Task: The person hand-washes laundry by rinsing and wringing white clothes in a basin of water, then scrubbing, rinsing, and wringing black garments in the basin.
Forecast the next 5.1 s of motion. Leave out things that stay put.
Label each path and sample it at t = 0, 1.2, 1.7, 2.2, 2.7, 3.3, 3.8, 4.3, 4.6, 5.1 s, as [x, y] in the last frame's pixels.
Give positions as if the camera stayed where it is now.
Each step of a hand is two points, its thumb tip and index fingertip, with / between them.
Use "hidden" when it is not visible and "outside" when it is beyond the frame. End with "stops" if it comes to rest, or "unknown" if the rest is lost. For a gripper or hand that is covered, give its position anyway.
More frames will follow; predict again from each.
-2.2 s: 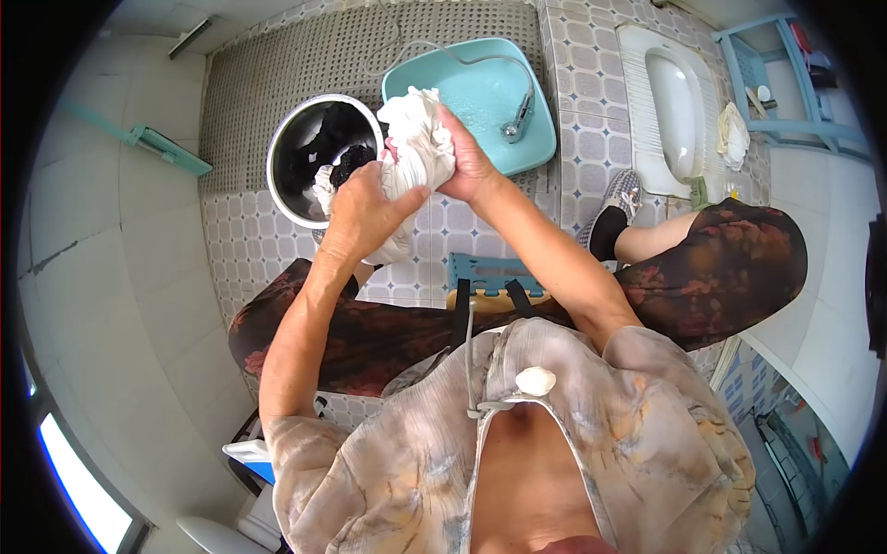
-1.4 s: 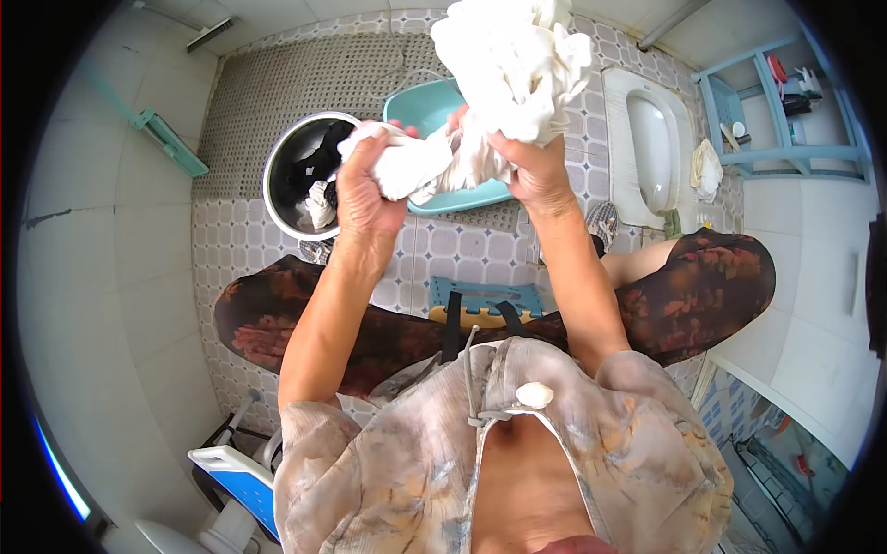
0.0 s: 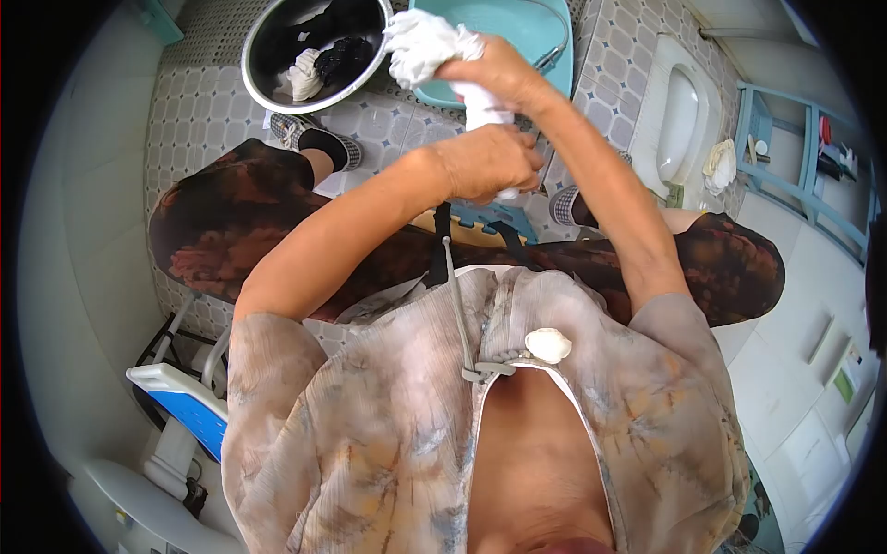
white garment: [455, 76] [431, 58] [497, 72] [451, 139] [461, 66] outside outside outside outside outside
left hand: [492, 186]/[518, 187] outside/[468, 1] [507, 13]/[539, 38] [500, 99]/[494, 80] [480, 74]/[465, 37] [500, 15]/outside outside outside outside outside
right hand: [437, 71]/[435, 61] outside outside [418, 43]/[419, 54] outside outside outside unknown

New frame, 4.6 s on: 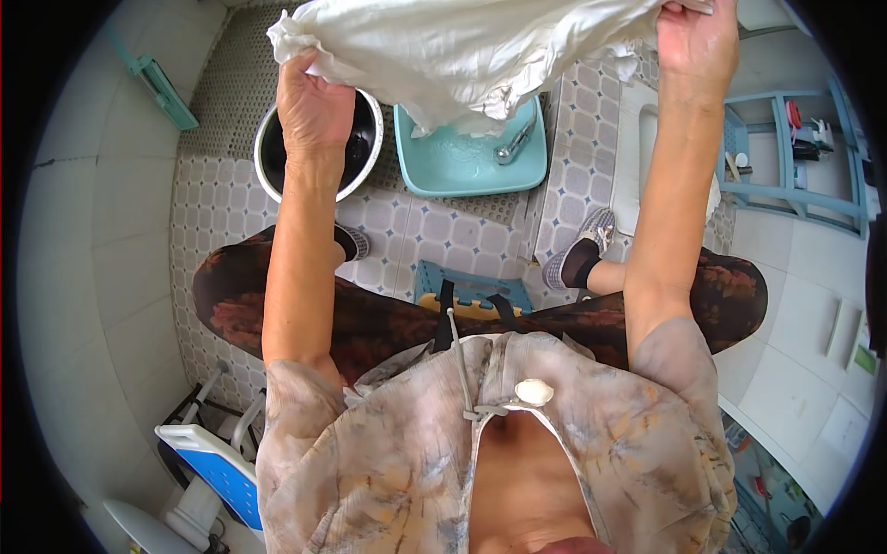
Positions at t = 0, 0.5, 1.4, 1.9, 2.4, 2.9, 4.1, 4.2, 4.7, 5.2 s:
white garment: [464, 53] [498, 68] [467, 142] [468, 140] [469, 129] [461, 136] [451, 144] [455, 146] [463, 95] [452, 128]
left hand: [311, 46]/[312, 20] [428, 79]/[446, 59] [421, 153]/[427, 141] [419, 154]/[420, 150] [458, 139]/[450, 117] [451, 157]/[419, 135] [420, 127]/[434, 128] [439, 120]/[445, 122] [445, 90]/[449, 87] [459, 180]/[460, 181]
right hand: outside [648, 31]/[615, 28] [478, 184]/[473, 184] [480, 187]/[471, 189] [478, 132]/[485, 116] [475, 118]/[486, 90] [430, 153]/[422, 140] [417, 154]/[418, 146] [479, 62]/[488, 63] [483, 134]/[486, 123]

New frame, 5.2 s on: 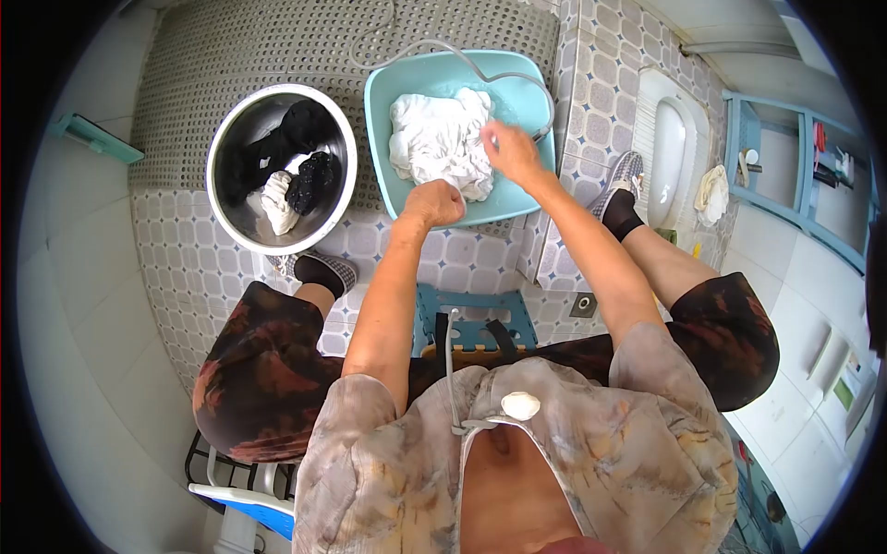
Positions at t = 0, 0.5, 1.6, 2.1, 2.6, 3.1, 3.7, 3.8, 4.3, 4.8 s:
white garment: [442, 141] [441, 146] [461, 161] [457, 132] [447, 145] [450, 140] [441, 169] [445, 172] [463, 178] [461, 130]
left hand: [454, 210]/[455, 206] [423, 158]/[394, 149] [453, 133]/[452, 130] [421, 146]/[408, 131] [443, 219]/[458, 216] [425, 159]/[396, 138] [406, 140]/[425, 141] [408, 147]/[427, 143] [439, 146]/[441, 147] [404, 110]/[407, 82]
right hand: [481, 147]/[484, 131] [462, 104]/[481, 88] [481, 120]/[485, 126] [516, 159]/[510, 155] [477, 125]/[473, 109] [471, 109]/[496, 81] [395, 214]/[403, 190] [387, 197]/[399, 183] [473, 132]/[474, 141] [521, 133]/[514, 134]

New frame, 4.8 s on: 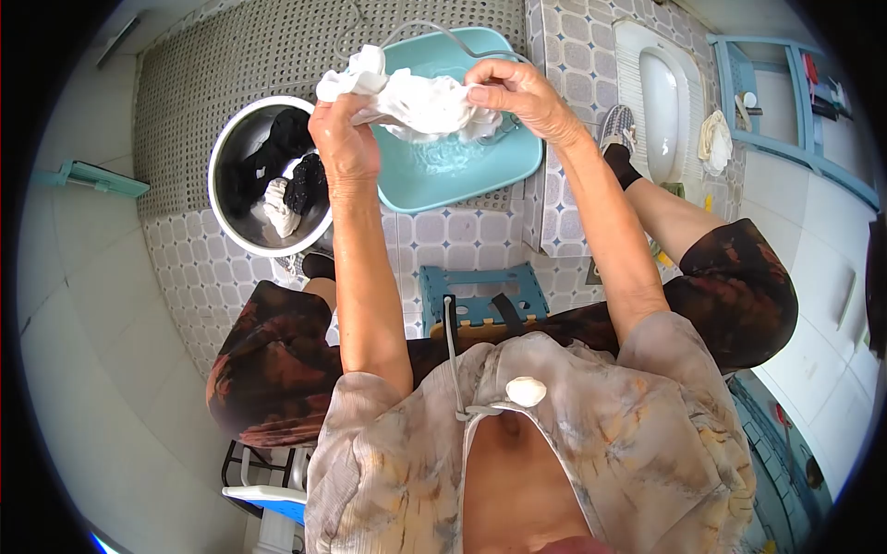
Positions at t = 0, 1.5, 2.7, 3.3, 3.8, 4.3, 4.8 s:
white garment: [416, 104] [423, 124] [435, 126] [454, 128] [460, 132] [469, 150] [477, 146]
left hand: [359, 98]/[359, 73] [419, 146]/[383, 142] [375, 135]/[378, 116] [360, 112]/[352, 106] [398, 133]/[408, 141] [426, 157]/[413, 156] [453, 124]/[452, 128]
right hand: [472, 95]/[469, 98] [441, 115]/[457, 107] [499, 78]/[488, 72] [555, 58]/[536, 52] [531, 84]/[518, 80] [519, 122]/[511, 123] [526, 124]/[517, 124]

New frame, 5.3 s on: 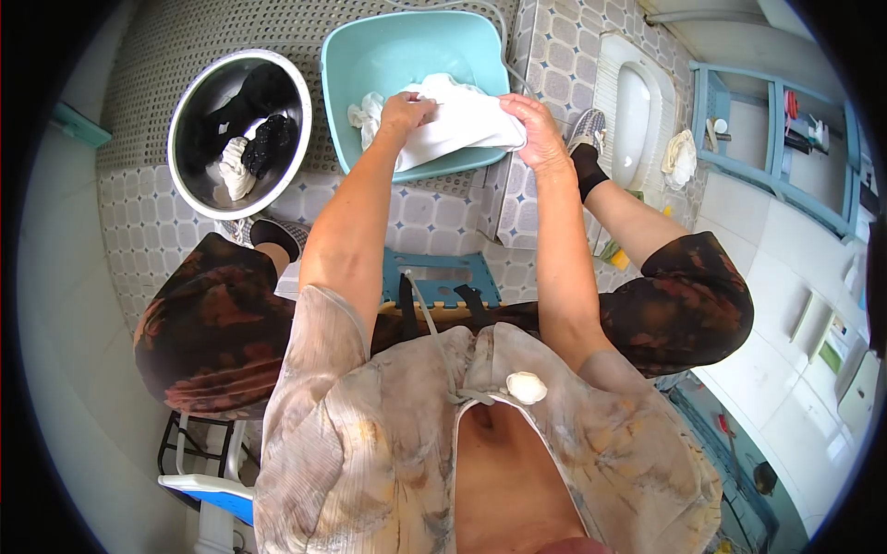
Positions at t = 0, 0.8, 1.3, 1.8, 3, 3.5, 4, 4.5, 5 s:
white garment: [449, 122] [434, 96] [467, 86] [429, 70] [409, 85] [389, 94] [396, 107] [400, 59] [408, 88]
left hand: [433, 101]/[421, 100] [356, 4]/[354, 6] outside outside [412, 133]/[387, 87] [362, 84]/[358, 93] [369, 103]/[381, 91] [381, 55]/[381, 45] [386, 132]/[388, 128]
right hand: [505, 103]/[496, 102] [517, 79]/[510, 76] [597, 55]/[560, 39] [634, 10]/outside [430, 115]/[428, 76] [397, 104]/[407, 78] [337, 133]/[349, 126] [449, 22]/[448, 23] [431, 76]/[447, 52]

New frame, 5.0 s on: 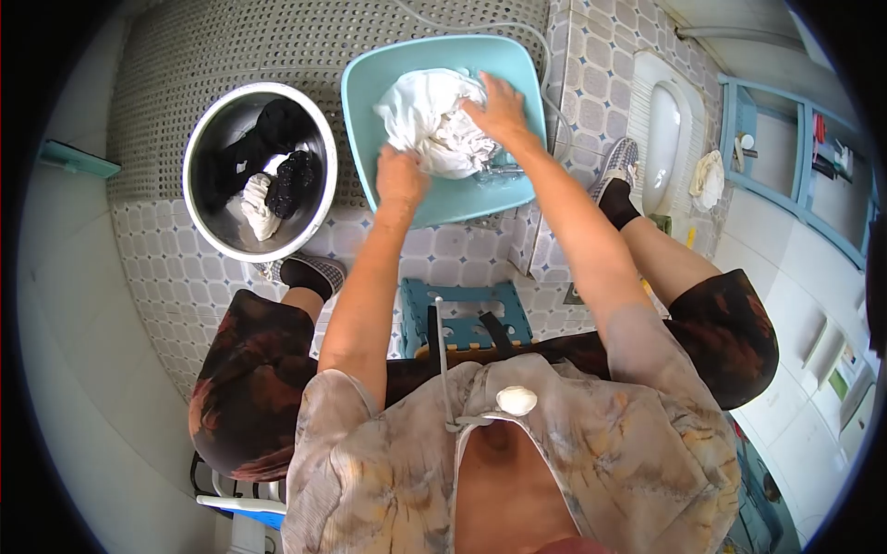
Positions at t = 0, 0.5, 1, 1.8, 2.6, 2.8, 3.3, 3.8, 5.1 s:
white garment: [437, 122] [428, 117] [412, 171] [437, 116] [421, 177] [430, 180] [440, 126] [431, 133] [427, 121]
left hand: [416, 170]/[418, 166] [412, 142]/[382, 141] [387, 139]/[411, 123] [429, 149]/[390, 120] [392, 137]/[417, 132] [403, 142]/[430, 136] [404, 126]/[377, 128] [399, 129]/[400, 138] [427, 156]/[382, 143]
right hand: [461, 108]/[476, 80] [440, 111]/[460, 74] [376, 232]/[384, 207] [460, 91]/[479, 70] [391, 226]/[390, 213] [389, 170]/[397, 165] [470, 84]/[483, 78] [441, 127]/[449, 102] [451, 131]/[458, 95]

